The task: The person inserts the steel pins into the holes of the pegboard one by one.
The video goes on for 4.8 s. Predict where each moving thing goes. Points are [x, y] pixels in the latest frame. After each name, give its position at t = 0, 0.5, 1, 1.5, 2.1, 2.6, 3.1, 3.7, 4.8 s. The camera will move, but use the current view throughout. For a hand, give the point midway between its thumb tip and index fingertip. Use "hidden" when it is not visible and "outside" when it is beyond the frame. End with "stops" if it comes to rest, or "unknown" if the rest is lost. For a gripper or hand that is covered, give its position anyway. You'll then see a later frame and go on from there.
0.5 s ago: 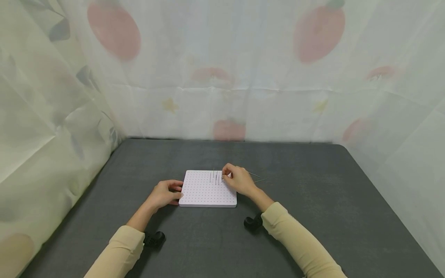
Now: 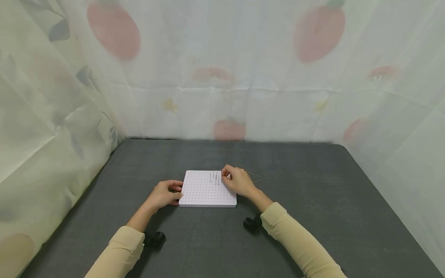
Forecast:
steel pin: [259, 181] [259, 181] [259, 181] [259, 181] [259, 181] [259, 181] [259, 181] [259, 181] [247, 176]
right hand: [218, 178] [224, 176] [237, 174] [250, 174] [255, 179] [255, 181] [255, 182] [255, 181] [243, 176]

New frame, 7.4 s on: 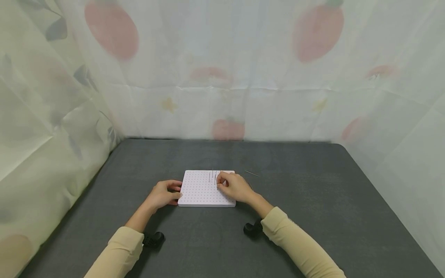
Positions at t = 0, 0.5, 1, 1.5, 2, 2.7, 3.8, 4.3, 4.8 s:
right hand: [214, 186] [216, 184] [227, 176] [242, 169] [247, 172] [247, 174] [247, 173] [245, 169] [238, 171]

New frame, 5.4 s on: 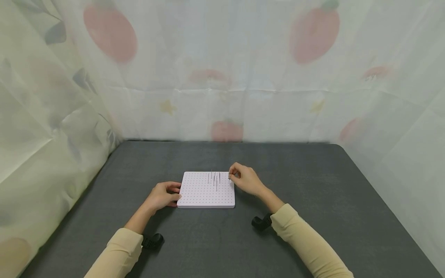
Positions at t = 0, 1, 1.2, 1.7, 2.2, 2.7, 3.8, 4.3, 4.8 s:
steel pin: [229, 178] [220, 182] stops
right hand: [225, 176] [216, 182] [216, 183] [215, 184] [215, 185] [223, 180] [246, 189] stops

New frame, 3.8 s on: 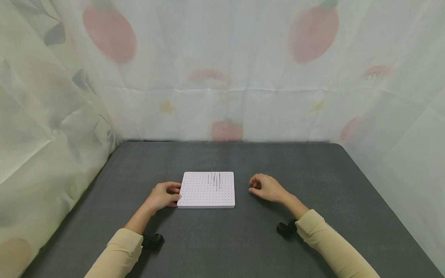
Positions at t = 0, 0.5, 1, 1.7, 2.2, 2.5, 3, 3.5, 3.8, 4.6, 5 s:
steel pin: [252, 192] [252, 192] [250, 190] [249, 189] [249, 190] [249, 190] [250, 189] [248, 183] [244, 181] [232, 180] [226, 182]
right hand: [246, 189] [246, 191] [246, 190] [247, 191] [248, 192] [248, 192] [247, 191] [245, 183] [241, 180] [228, 177] [223, 178]

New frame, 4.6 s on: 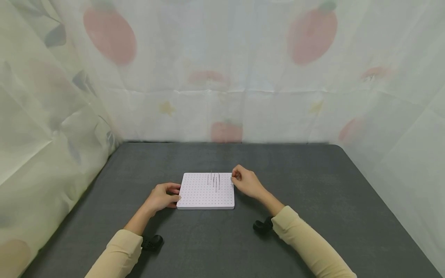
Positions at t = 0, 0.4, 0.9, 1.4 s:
steel pin: [232, 181] [225, 182] [222, 184] [222, 185]
right hand: [228, 178] [222, 179] [219, 182] [219, 184]

